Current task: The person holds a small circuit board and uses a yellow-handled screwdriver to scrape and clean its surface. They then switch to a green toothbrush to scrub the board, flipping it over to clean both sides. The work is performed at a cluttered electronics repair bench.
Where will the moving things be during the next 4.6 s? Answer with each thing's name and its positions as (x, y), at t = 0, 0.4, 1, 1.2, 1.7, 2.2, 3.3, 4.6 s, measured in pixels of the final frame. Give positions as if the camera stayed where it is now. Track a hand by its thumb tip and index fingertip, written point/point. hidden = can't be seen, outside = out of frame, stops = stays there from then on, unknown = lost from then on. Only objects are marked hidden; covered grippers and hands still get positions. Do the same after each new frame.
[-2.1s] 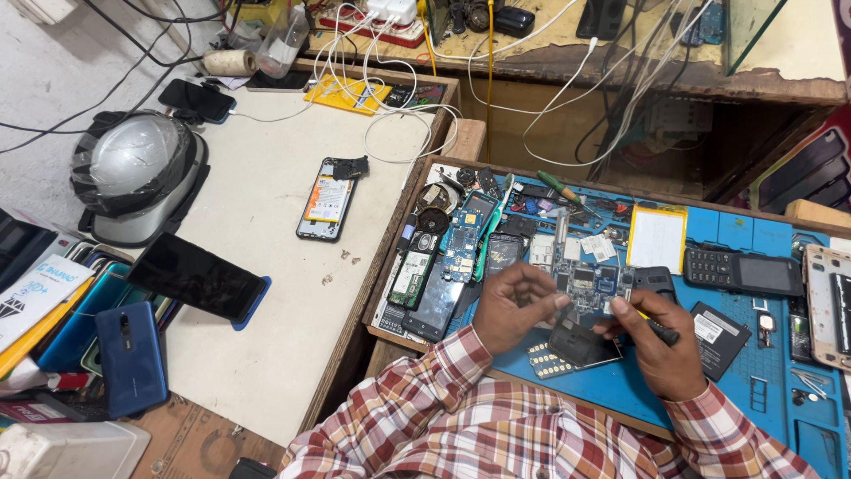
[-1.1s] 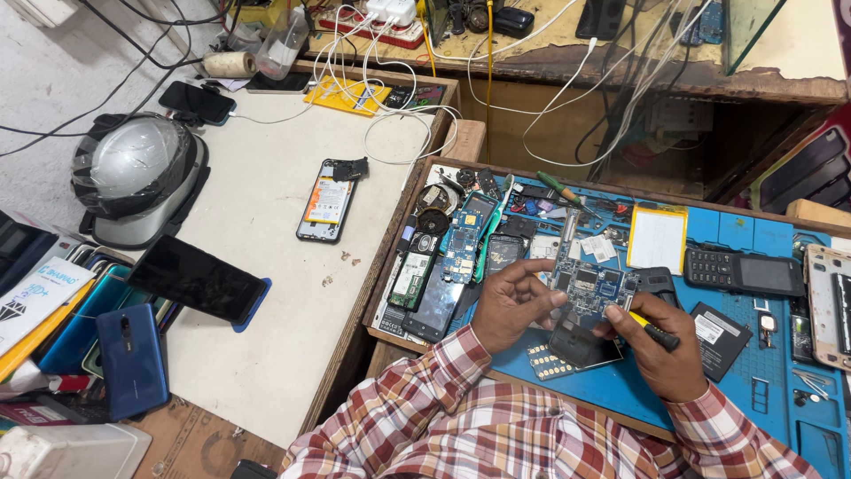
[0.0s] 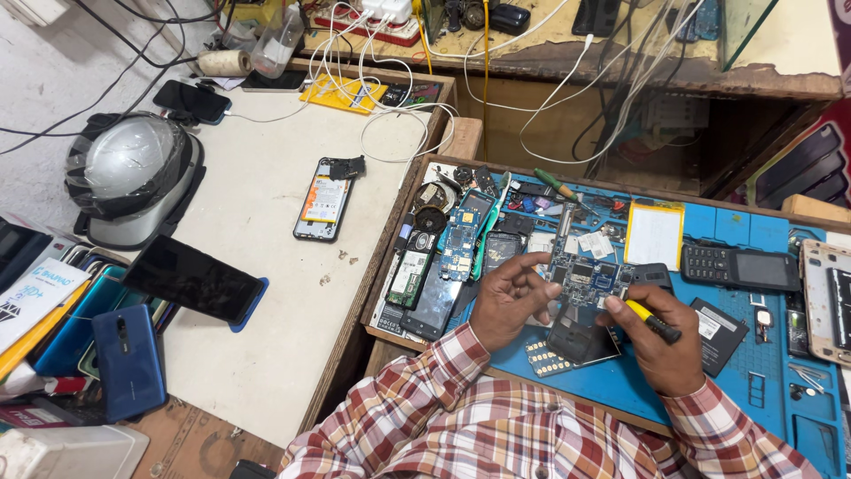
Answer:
small blue circuit board: (585, 281) (580, 289) (556, 264) (557, 264) (559, 262) (563, 270) (552, 270) (549, 267)
yellow-handled screwdriver: (638, 310) (634, 315) (640, 320) (623, 320) (625, 320) (623, 323) (606, 333) hidden
left hand: (552, 293)/(552, 258) (556, 292)/(566, 277) (540, 271)/(546, 247) (539, 273)/(547, 246) (542, 274)/(550, 260) (546, 278)/(556, 268) (535, 269)/(544, 262) (530, 267)/(538, 255)
right hand: (612, 304)/(607, 303) (609, 311)/(603, 309) (630, 311)/(629, 287) (609, 318)/(615, 292) (608, 317)/(611, 290) (606, 321)/(607, 296) (594, 331)/(592, 312) outside

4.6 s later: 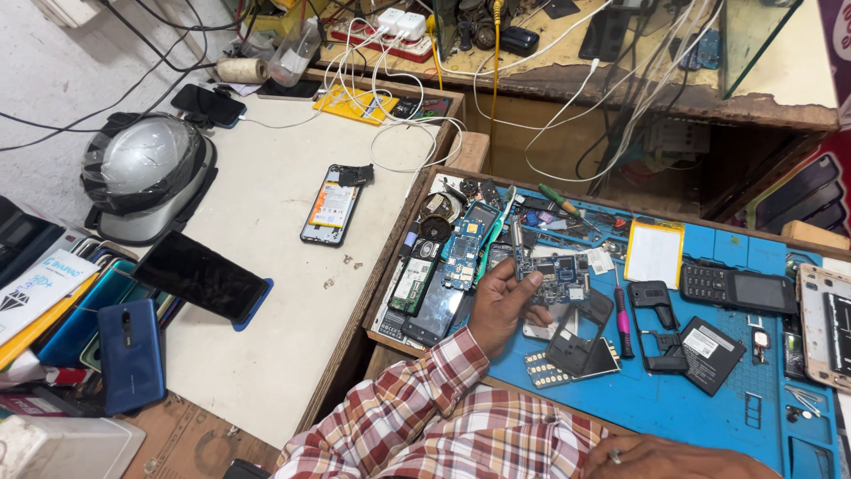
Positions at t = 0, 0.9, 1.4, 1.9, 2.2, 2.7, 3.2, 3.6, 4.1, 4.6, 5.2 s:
small blue circuit board: (555, 277) (559, 277) (580, 300) (581, 298) (582, 300) (568, 273) (579, 281) (569, 278) (569, 280) (568, 278) (567, 273)
yellow-handled screwdriver: hidden (650, 370) (645, 348) (662, 344) (647, 342) (630, 341) (600, 337) (588, 344) (626, 333) (626, 332) (607, 345)
left hand: (536, 276)/(544, 265) (544, 285)/(548, 271) (562, 308)/(568, 288) (560, 306)/(568, 286) (565, 311)/(572, 296) (537, 277)/(552, 283) (547, 290)/(569, 290) (537, 279)/(558, 274) stops
right hand: outside (621, 398)/(612, 358) (626, 337)/(616, 314) (644, 332)/(627, 314) (630, 329)/(615, 315) (613, 333)/(607, 307) (586, 332)/(585, 307) (575, 339)/(572, 315) (612, 328)/(598, 308) (613, 328)/(599, 307) (595, 334)/(592, 313)

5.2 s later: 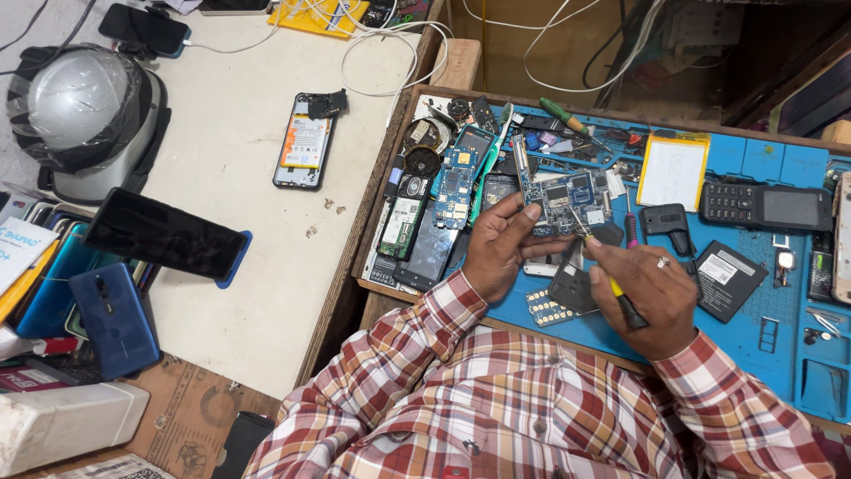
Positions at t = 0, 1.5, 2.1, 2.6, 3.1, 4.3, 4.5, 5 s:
small blue circuit board: (566, 202) (580, 215) (575, 213) (574, 211) (571, 209) (561, 207) stops
yellow-handled screwdriver: (610, 281) (618, 283) (643, 266) (588, 284) (582, 281) (586, 280) (606, 276) (626, 273)
left hand: (533, 207)/(553, 198) (550, 227)/(562, 211) (548, 224)/(565, 209) (549, 225)/(559, 211) (546, 222)/(559, 207) (529, 208)/(545, 199) stops
right hand: (597, 268)/(594, 246) (604, 269)/(600, 242) (628, 253)/(619, 230) (574, 273)/(573, 247) (569, 272)/(568, 244) (569, 270)/(564, 246) (585, 265)/(577, 242) (608, 265)/(599, 240)

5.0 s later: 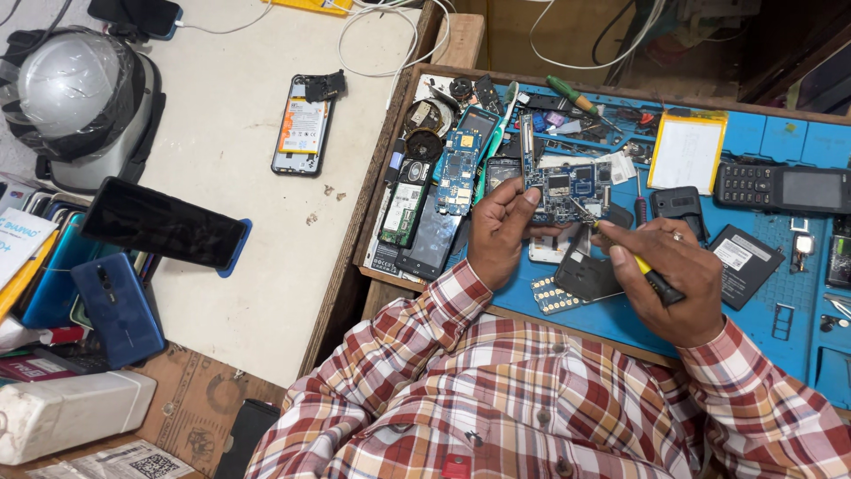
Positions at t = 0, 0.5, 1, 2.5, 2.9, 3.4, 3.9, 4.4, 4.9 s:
small blue circuit board: (569, 190) (574, 195) (562, 187) (564, 189) (570, 190) (570, 193) (580, 229) (536, 200) (558, 221)
yellow-handled screwdriver: (636, 261) (641, 259) (615, 267) (627, 262) (644, 253) (636, 261) (675, 234) (622, 243) (589, 245)
left hand: (533, 191)/(552, 185) (538, 194)/(556, 189) (531, 192)/(550, 179) (534, 191)/(554, 180) (537, 191)/(557, 183) (537, 194)/(556, 180) (555, 207)/(570, 211) (514, 185)/(521, 172) (537, 202)/(542, 184)
right hand: (616, 253)/(607, 226) (621, 248)/(614, 220) (601, 253)/(594, 227) (612, 248)/(602, 221) (627, 240)/(617, 218) (617, 245)/(607, 226) (654, 231)/(650, 218) (606, 252)/(607, 228) (572, 143)/(550, 126)

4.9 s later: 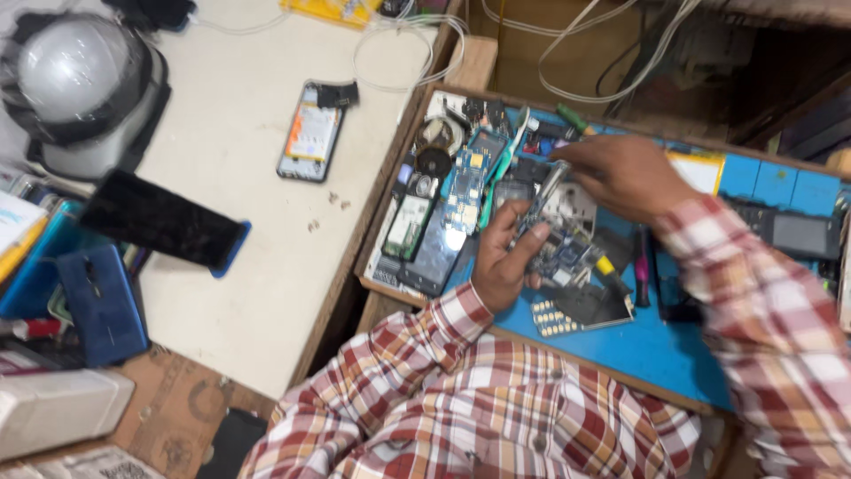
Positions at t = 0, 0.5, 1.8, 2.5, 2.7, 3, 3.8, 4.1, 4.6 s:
small blue circuit board: (560, 250) (555, 253) (553, 224) (578, 270) (572, 265) (547, 243) (542, 242) stops
green and white toothbrush: (503, 165) (499, 181) (715, 195) (650, 276) (639, 270) (661, 258) (614, 277) (596, 295) (587, 289)
left hand: (541, 230)/(546, 212) (541, 232)/(543, 216) (521, 225)/(541, 199) (561, 278)/(577, 245) (556, 269)/(566, 239) (527, 257)/(547, 214) (529, 269)/(559, 198) (540, 265)/(555, 195) (537, 273)/(554, 194)
right hand: (576, 174)/(555, 156) (501, 162)/(517, 154) (761, 172)/(736, 167) (620, 254)/(610, 230) (619, 257)/(606, 228) (651, 261)/(642, 224) (609, 292)/(604, 261) (594, 307)/(588, 268) (581, 297)/(579, 253)

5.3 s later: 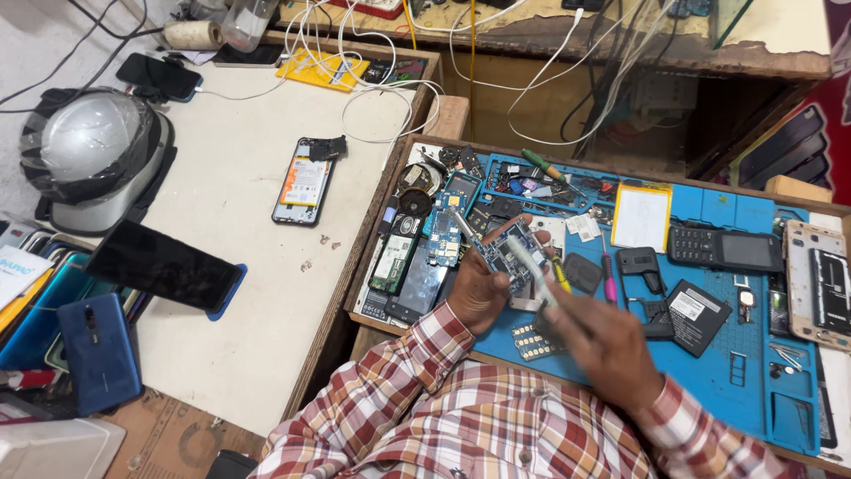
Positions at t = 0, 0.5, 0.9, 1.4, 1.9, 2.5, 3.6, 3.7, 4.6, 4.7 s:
small blue circuit board: (513, 253) (519, 255) (511, 251) (521, 250) (521, 264) (531, 277) (591, 296) (587, 296) (591, 281) (600, 269)
green and white toothbrush: (549, 295) (543, 308) (556, 300) (561, 316) (585, 297) (583, 300) (696, 276) (691, 275) (689, 284) (700, 281)
left hand: (505, 280)/(529, 219) (510, 287)/(534, 216) (473, 253)/(538, 226) (474, 221)/(539, 216) (490, 223)/(556, 246) (506, 232)/(568, 259) (554, 315)/(525, 217) (558, 319)/(533, 229) (532, 263)/(512, 195) (548, 270)/(514, 197)
right hand: (554, 311)/(551, 272) (556, 321)/(551, 288) (564, 319)/(560, 284) (570, 337)/(560, 301) (580, 324)/(572, 290) (589, 322)/(582, 283) (664, 292)/(657, 286) (660, 294)/(653, 287) (671, 286)/(655, 272) (679, 284)/(663, 270)

